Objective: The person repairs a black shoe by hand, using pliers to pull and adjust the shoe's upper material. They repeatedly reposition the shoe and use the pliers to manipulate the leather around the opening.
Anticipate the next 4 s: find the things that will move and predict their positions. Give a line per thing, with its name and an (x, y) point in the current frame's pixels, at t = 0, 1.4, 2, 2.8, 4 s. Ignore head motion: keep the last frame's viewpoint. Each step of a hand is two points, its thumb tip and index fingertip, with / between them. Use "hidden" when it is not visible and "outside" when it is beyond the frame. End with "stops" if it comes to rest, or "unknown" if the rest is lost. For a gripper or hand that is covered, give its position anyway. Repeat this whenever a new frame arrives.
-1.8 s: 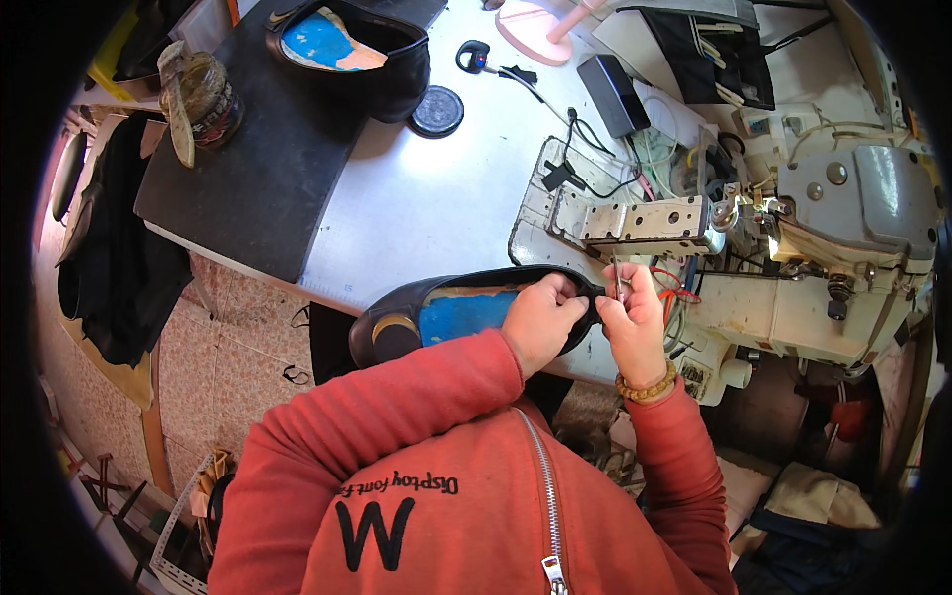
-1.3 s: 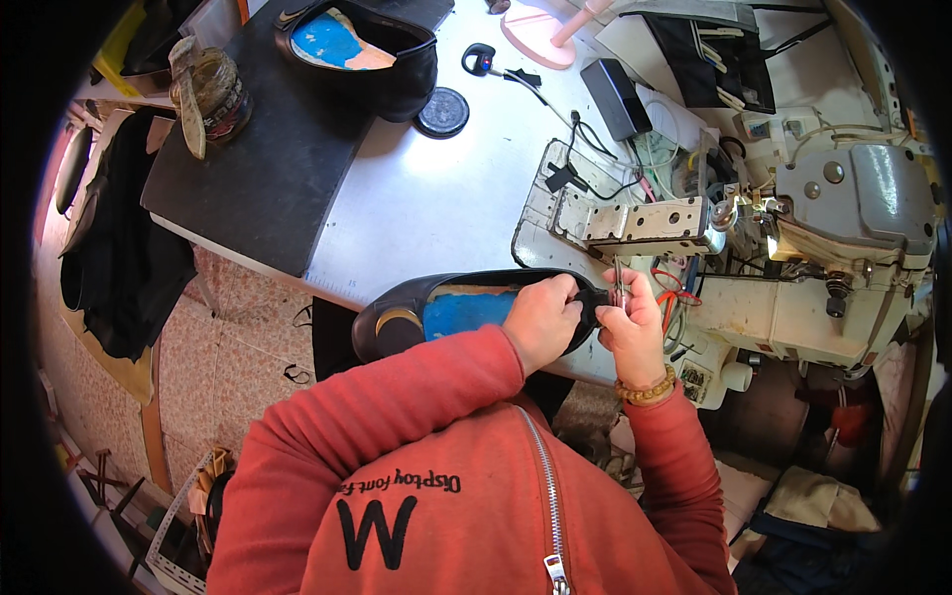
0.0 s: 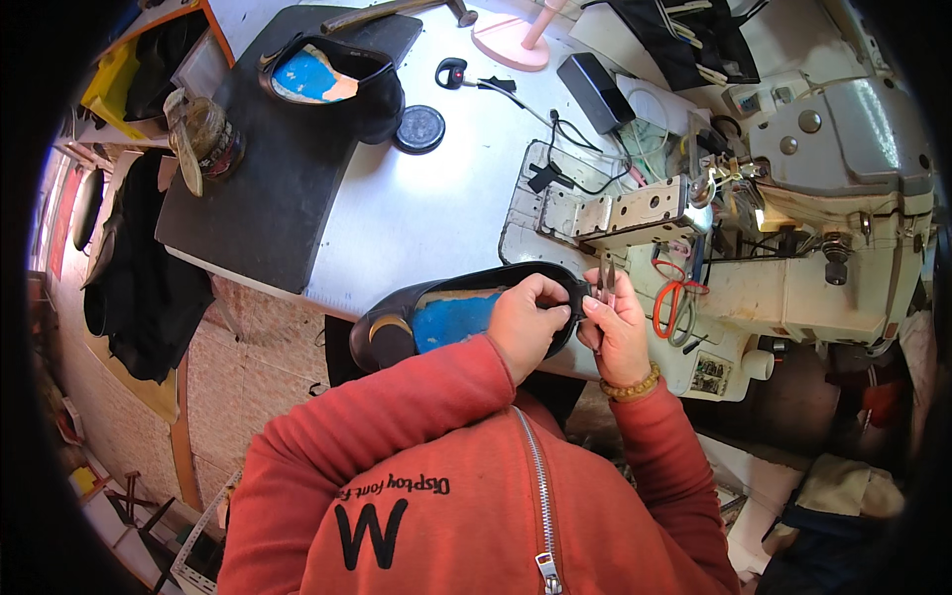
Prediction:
black shoe with blue insole: (466, 314) (479, 324) stops
pink-handled thread snips: (605, 284) (592, 377) (590, 379) (588, 377) (612, 348)
left hand: (563, 310)/(561, 297) (576, 317)/(573, 327) (576, 320)/(570, 331) (576, 318)/(569, 328) (577, 318)/(572, 324)
right hand: (587, 298)/(589, 276) (604, 357)/(579, 363) (598, 352)/(591, 358) (596, 347)/(588, 357) (597, 344)/(605, 330)

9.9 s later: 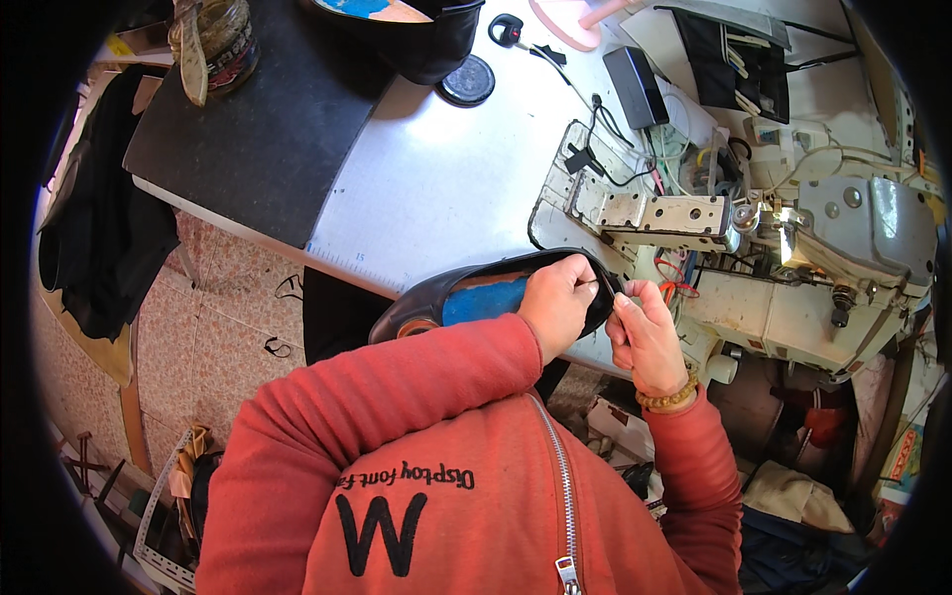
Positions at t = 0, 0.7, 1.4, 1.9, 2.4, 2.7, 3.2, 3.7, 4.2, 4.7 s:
black shoe with blue insole: (494, 300) (494, 302) (493, 304) (493, 304) (495, 303) (494, 305) (494, 302) (491, 299) (481, 285) (527, 204)
pink-handled thread snips: (619, 303) (618, 306) (640, 312) (607, 373) (610, 369) (610, 368) (610, 362) (633, 318) (623, 320) (613, 323)
left hand: (590, 285)/(588, 290) (597, 298)/(593, 284) (588, 309)/(585, 310) (592, 312)/(585, 309) (589, 311)/(580, 308) (591, 310)/(579, 309) (586, 306)/(579, 308) (585, 305)/(582, 289) (581, 285)/(584, 283) (545, 270)/(558, 259)
right hand: (622, 296)/(621, 297) (621, 306)/(620, 300) (624, 309)/(638, 291) (616, 346)/(591, 354) (618, 342)/(595, 350) (618, 340)/(592, 346) (617, 333)/(596, 343) (615, 307)/(624, 305) (574, 310)/(592, 280) (566, 315)/(582, 288)

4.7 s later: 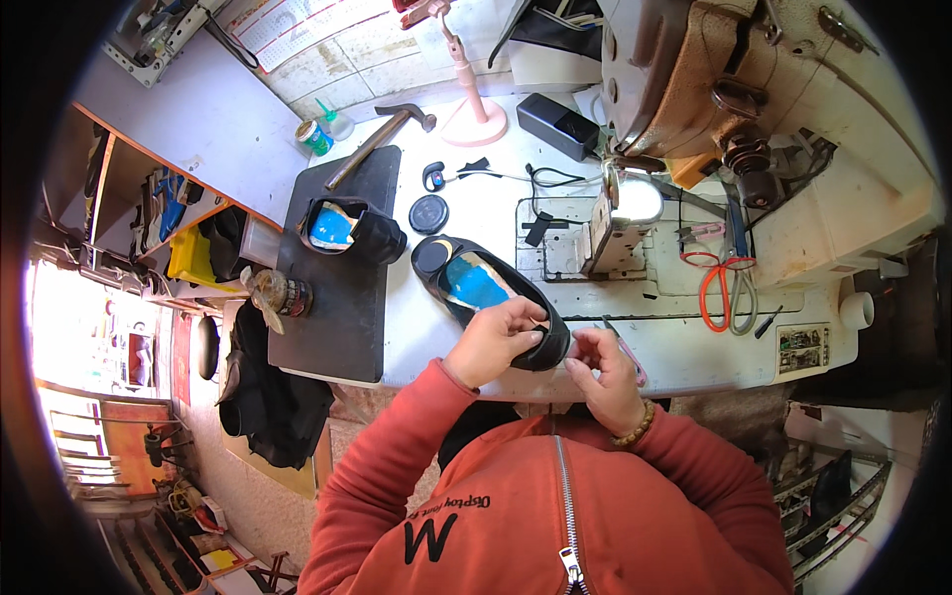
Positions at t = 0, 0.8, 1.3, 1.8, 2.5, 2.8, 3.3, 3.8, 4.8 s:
black shoe with blue insole: (489, 297) (482, 297) (485, 297) (484, 296) (484, 298) (484, 297) (487, 297) (490, 300) (495, 322)
left hand: (534, 336)/(544, 322) (537, 362)/(536, 355) (549, 365)/(540, 353) (547, 364)/(538, 349) (547, 362)/(538, 345) (547, 364)/(536, 345) (551, 357)/(541, 346) (544, 350)/(540, 345) (570, 370)/(568, 376)
right hand: (568, 365)/(572, 336) (550, 365)/(550, 338) (561, 352)/(553, 332) (564, 353)/(557, 334) (565, 351)/(563, 330) (564, 356)/(561, 327) (566, 354)/(559, 329) (570, 349)/(559, 329) (574, 362)/(573, 350)

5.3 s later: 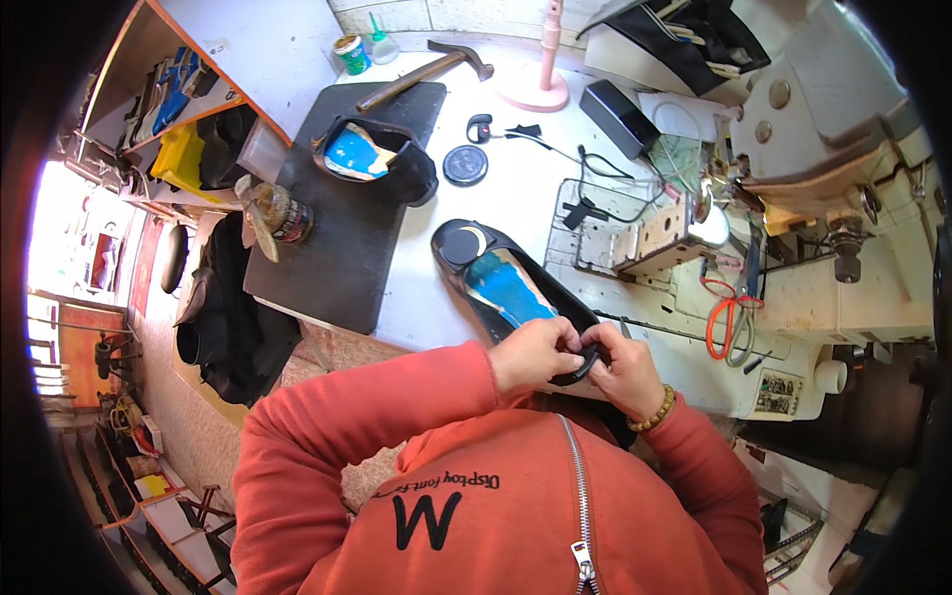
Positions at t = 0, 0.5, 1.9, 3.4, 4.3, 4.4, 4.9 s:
black shoe with blue insole: (516, 297) (513, 298) (512, 303) (515, 305) (545, 286) stops
left hand: (574, 362)/(574, 354) (573, 355)/(570, 351) (570, 371)/(570, 371) (571, 401)/(561, 391) (575, 410)/(564, 401) (575, 409)/(564, 401) (577, 399)/(571, 383)
right hand: (586, 356)/(587, 342) (577, 352)/(585, 339) (575, 369)/(591, 359) (580, 396)/(574, 376) (582, 405)/(593, 390) (583, 403)/(595, 389) (580, 405)/(572, 394)

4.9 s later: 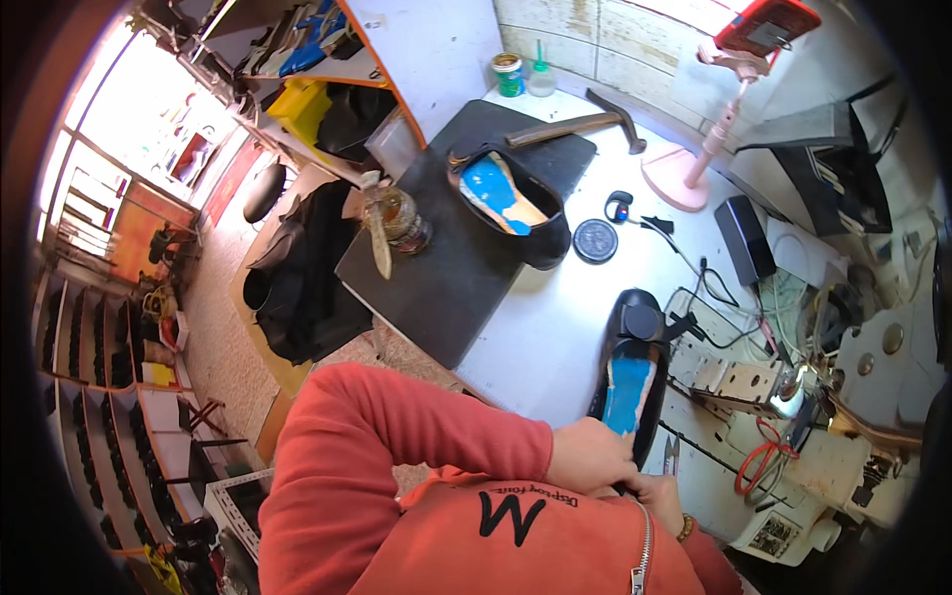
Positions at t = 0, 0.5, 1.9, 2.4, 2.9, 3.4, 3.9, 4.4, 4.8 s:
left hand: (614, 495)/(614, 478) (590, 506)/(586, 496) (590, 514)/(593, 504) (597, 506)/(597, 497) (570, 490)/(585, 480) (596, 470)/(603, 457) (610, 473)/(613, 470) (616, 471)/(620, 462) (623, 466)/(618, 459)
right hand: (612, 497)/(610, 485) (594, 513)/(595, 494) (605, 502)/(610, 495) (616, 474)/(619, 468) (628, 473)/(633, 466) (623, 486)/(623, 490) (627, 495)/(626, 487) (633, 494)/(629, 471) (627, 488)/(628, 472)

